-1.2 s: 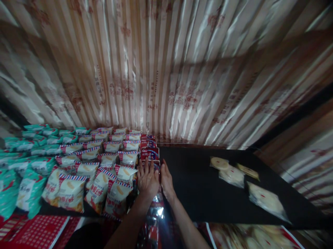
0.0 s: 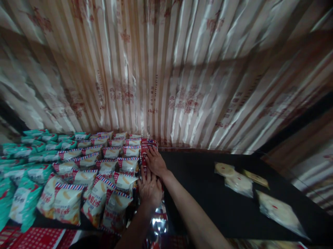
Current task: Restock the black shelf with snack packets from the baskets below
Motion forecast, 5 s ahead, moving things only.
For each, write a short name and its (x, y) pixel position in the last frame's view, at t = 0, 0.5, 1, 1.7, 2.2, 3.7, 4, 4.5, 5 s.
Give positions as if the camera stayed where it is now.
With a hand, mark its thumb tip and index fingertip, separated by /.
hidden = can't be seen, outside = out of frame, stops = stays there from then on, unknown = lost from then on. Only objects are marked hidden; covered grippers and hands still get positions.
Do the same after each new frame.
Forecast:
left hand: (155, 180)/(155, 170) (157, 182)/(155, 170) (156, 182)/(155, 171) (156, 182)/(155, 171) (155, 182)/(155, 171) (156, 176)/(152, 169) (157, 199)/(159, 187) outside outside
right hand: (146, 157)/(146, 150) (141, 153)/(145, 145) (141, 153)/(143, 147) unknown

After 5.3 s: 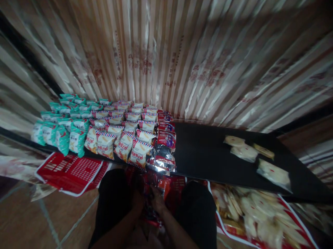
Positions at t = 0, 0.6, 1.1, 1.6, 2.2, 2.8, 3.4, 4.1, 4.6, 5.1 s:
red and silver foil snack packet: hidden (148, 196) (151, 198) (161, 206) (190, 194) (185, 173) (184, 170) (174, 159) (165, 154) (164, 152)
left hand: (142, 190)/(141, 182) (142, 192)/(143, 188) (143, 189)/(146, 188) (153, 183)/(156, 182) (177, 198)/(180, 191) (182, 185)/(177, 175) (181, 169)/(179, 168) (163, 177)/(160, 163) (155, 174)/(155, 162) (157, 177)/(159, 164)
right hand: (153, 198)/(150, 186) (155, 200)/(151, 185) (156, 193)/(154, 187) (166, 207)/(169, 211) (186, 201)/(188, 212) (189, 189)/(180, 183) (191, 177)/(192, 170) (180, 165)/(182, 158) (171, 161)/(171, 155) (168, 161)/(171, 153)

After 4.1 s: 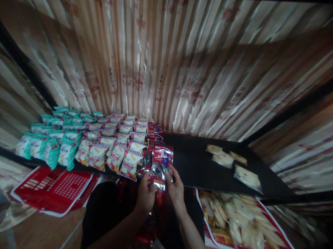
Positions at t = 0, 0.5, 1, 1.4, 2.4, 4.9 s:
red and silver foil snack packet: (161, 167) (154, 162) (153, 161) (152, 162) (153, 159) (156, 161)
left hand: (153, 185)/(150, 172) (145, 183)/(145, 171) (146, 186)/(148, 173) (152, 185)/(154, 174) (153, 183)/(157, 171) (144, 213)/(142, 219)
right hand: (167, 172)/(169, 166) (159, 169)/(159, 164) (156, 169)/(160, 162) (152, 158)/(150, 151) (148, 152)/(150, 144) (159, 210)/(163, 204)

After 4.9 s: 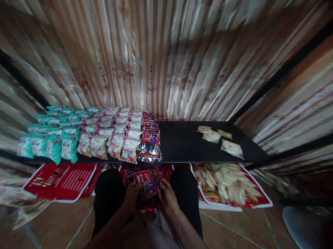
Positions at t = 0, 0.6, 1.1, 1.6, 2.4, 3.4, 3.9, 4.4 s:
red and silver foil snack packet: (147, 183) (161, 179) (182, 169) (176, 149) (152, 115) (149, 114) stops
left hand: (146, 184)/(145, 188) (165, 173)/(164, 176) (173, 157)/(173, 160) (165, 158)/(168, 155) (157, 126)/(157, 122) unknown
right hand: (160, 183)/(163, 179) (163, 190)/(161, 189) (184, 171)/(176, 171) (181, 151)/(178, 153) (156, 116)/(156, 114) (151, 116)/(154, 113) (146, 116)/(148, 114) (149, 115)/(149, 113)

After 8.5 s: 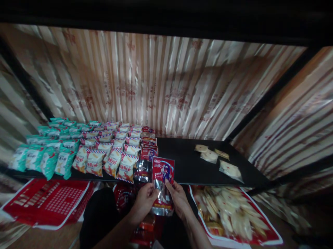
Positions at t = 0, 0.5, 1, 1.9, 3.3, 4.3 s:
red and silver foil snack packet: (163, 185) (160, 160) (154, 141) (150, 140) stops
right hand: (166, 180)/(164, 183) (164, 162)/(169, 155) (159, 143)/(158, 139) (154, 141)/(152, 141) (149, 136)/(148, 135) (159, 146)/(157, 145)

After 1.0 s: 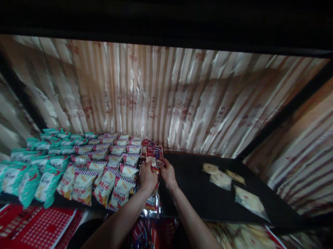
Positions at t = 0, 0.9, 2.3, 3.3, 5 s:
red and silver foil snack packet: (154, 160) (149, 156) stops
left hand: (152, 169)/(151, 162) (150, 164)/(150, 158) (149, 165)/(147, 158) (158, 185)/(159, 172) outside
right hand: (160, 163)/(159, 157) (154, 159)/(152, 158) (148, 152)/(148, 150) (160, 167)/(158, 165) (143, 242)/(142, 241)

